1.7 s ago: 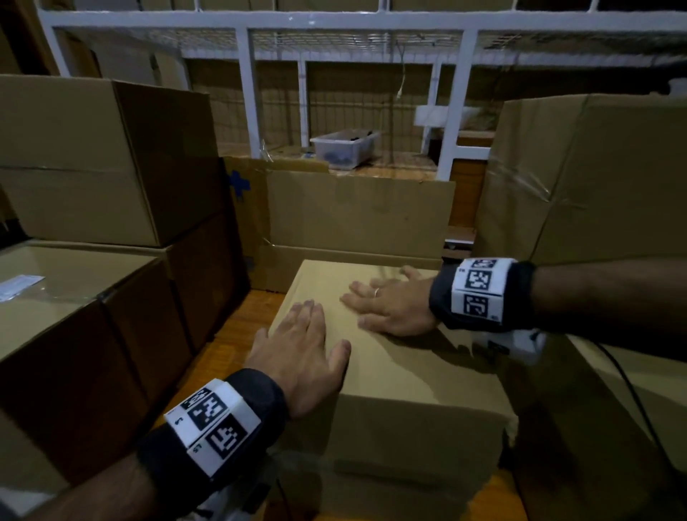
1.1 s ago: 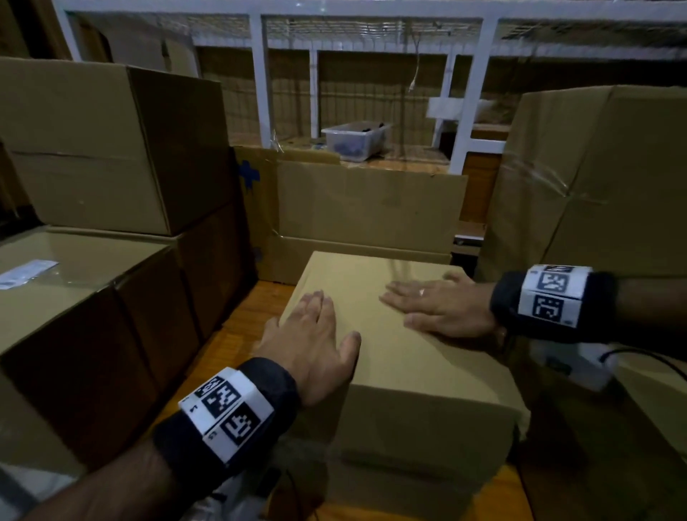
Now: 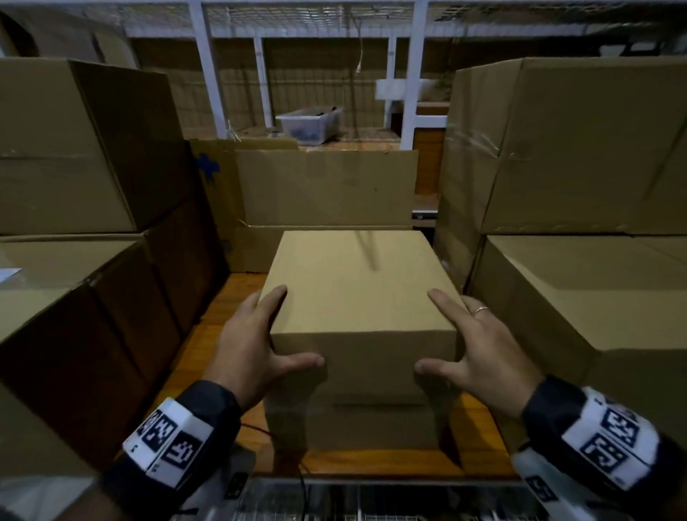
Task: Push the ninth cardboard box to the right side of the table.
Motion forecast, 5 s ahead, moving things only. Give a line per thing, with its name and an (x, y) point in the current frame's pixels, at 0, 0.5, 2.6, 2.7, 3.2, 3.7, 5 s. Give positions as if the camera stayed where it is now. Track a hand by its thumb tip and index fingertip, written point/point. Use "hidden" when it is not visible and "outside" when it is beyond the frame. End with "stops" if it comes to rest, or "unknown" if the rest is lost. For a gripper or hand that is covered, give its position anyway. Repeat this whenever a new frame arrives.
plain cardboard box: (361, 328) (361, 330) outside outside outside outside outside
left hand: (323, 361)/(285, 282) (319, 366)/(300, 285) outside outside outside outside outside
right hand: (414, 365)/(430, 284) (414, 375)/(419, 289) outside outside outside outside outside

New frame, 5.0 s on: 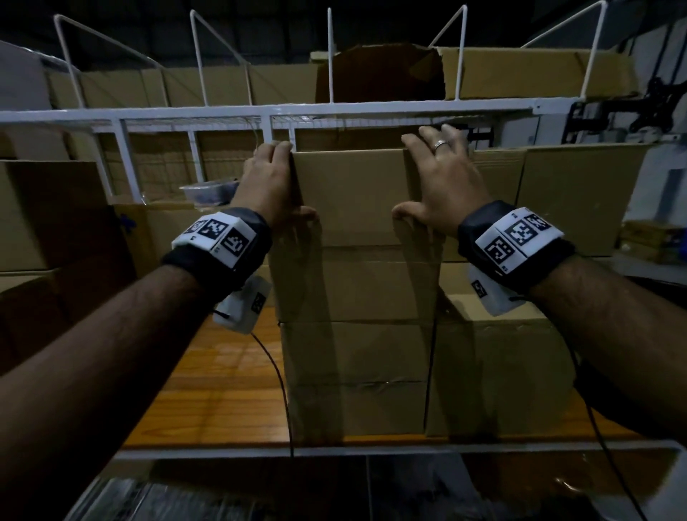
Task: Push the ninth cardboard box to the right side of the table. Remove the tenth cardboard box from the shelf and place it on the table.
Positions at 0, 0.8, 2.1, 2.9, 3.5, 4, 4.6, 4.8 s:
plain cardboard box: (356, 236) (392, 225) stops
cardboard box with clear tape patches: (16, 320) (16, 320) outside outside outside outside (35, 365) (93, 361)
left hand: (315, 212)/(287, 143) (170, 346)/(122, 269) outside outside outside outside (43, 377)/(53, 314) (91, 375)/(94, 315)
right hand: (396, 206)/(410, 136) (206, 332)/(210, 264) outside outside outside outside (76, 391)/(125, 331) (133, 384)/(174, 326)

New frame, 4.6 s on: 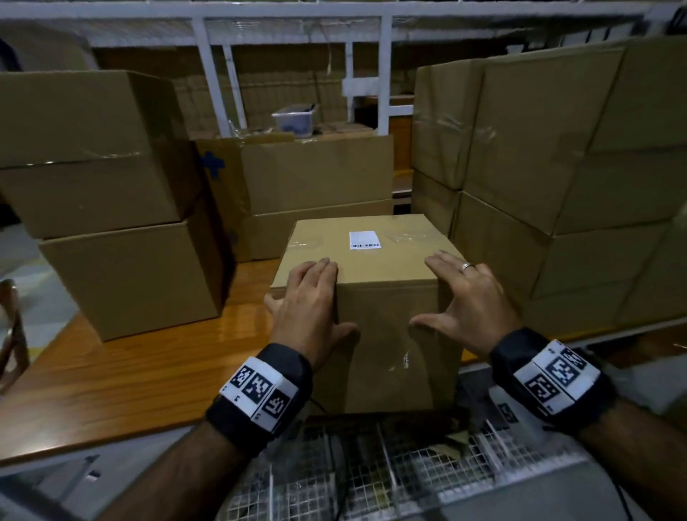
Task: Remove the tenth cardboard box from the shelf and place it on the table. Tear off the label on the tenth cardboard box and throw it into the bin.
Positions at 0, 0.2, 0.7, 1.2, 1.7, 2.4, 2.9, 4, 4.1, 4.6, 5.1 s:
cardboard box with clear tape patches: (367, 306) (411, 295) (436, 288) (428, 286) stops
white barcode label: (364, 240) (364, 240) (364, 240) (364, 240) (364, 240) (381, 258) (383, 260) stops
left hand: (355, 320)/(331, 255) (401, 311)/(375, 250) (434, 311)/(407, 255) (433, 305)/(406, 249) (459, 247)/(407, 221) (418, 256)/(381, 219) stops
right hand: (409, 326)/(425, 261) (452, 311)/(461, 251) (483, 308)/(483, 253) (483, 308)/(479, 250) (486, 230)/(476, 203) (412, 233)/(409, 224) (411, 233)/(409, 228) (410, 222)/(407, 226) (409, 221)/(410, 226) (407, 214)/(411, 222) (406, 223)/(411, 217)

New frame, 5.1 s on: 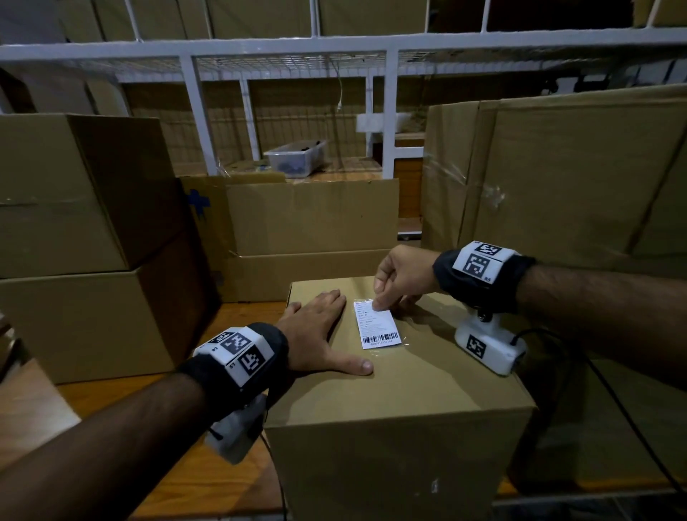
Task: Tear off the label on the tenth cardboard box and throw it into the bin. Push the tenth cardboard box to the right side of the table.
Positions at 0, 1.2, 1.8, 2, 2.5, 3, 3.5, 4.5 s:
white barcode label: (377, 323) (413, 327) (492, 412) (636, 481) outside outside outside hidden
left hand: (371, 368)/(346, 294) (373, 366)/(343, 305) (467, 418)/(442, 359) (624, 493)/(577, 445) outside outside outside outside
right hand: (371, 306)/(380, 298) (417, 300)/(415, 303) (494, 366)/(492, 378) (622, 427)/(593, 424) outside outside outside outside

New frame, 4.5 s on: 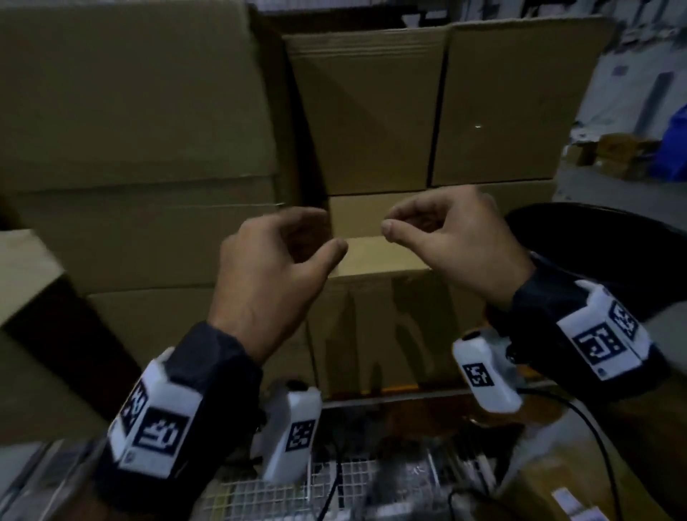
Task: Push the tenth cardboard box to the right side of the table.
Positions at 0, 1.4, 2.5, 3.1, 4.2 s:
cardboard box with clear tape patches: (48, 338) (41, 332) (75, 332) (56, 335) (51, 333)
left hand: (356, 239)/(343, 205) outside outside outside outside
right hand: (388, 224)/(388, 218) outside outside/(9, 242) outside outside

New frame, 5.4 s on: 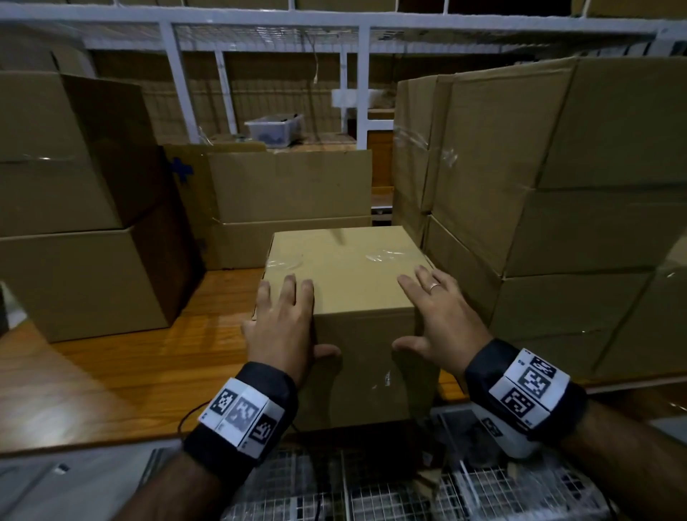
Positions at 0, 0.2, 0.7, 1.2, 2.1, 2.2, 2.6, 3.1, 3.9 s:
cardboard box with clear tape patches: (352, 322) (352, 321) (354, 321) (352, 320) (353, 316) (353, 316) (351, 318) (352, 343) outside
left hand: (339, 347)/(308, 275) (340, 346)/(301, 274) (338, 348)/(300, 273) (332, 347)/(313, 271) (323, 333)/(288, 271) (322, 334)/(286, 270) (325, 335)/(290, 272) (322, 363)/(288, 290) outside/(470, 489)
right hand: (391, 341)/(399, 270) (389, 340)/(407, 268) (393, 341)/(403, 268) (389, 341)/(391, 269) (393, 334)/(402, 266) (391, 335)/(401, 267) (390, 338)/(399, 271) (401, 367)/(411, 289) outside/(648, 416)

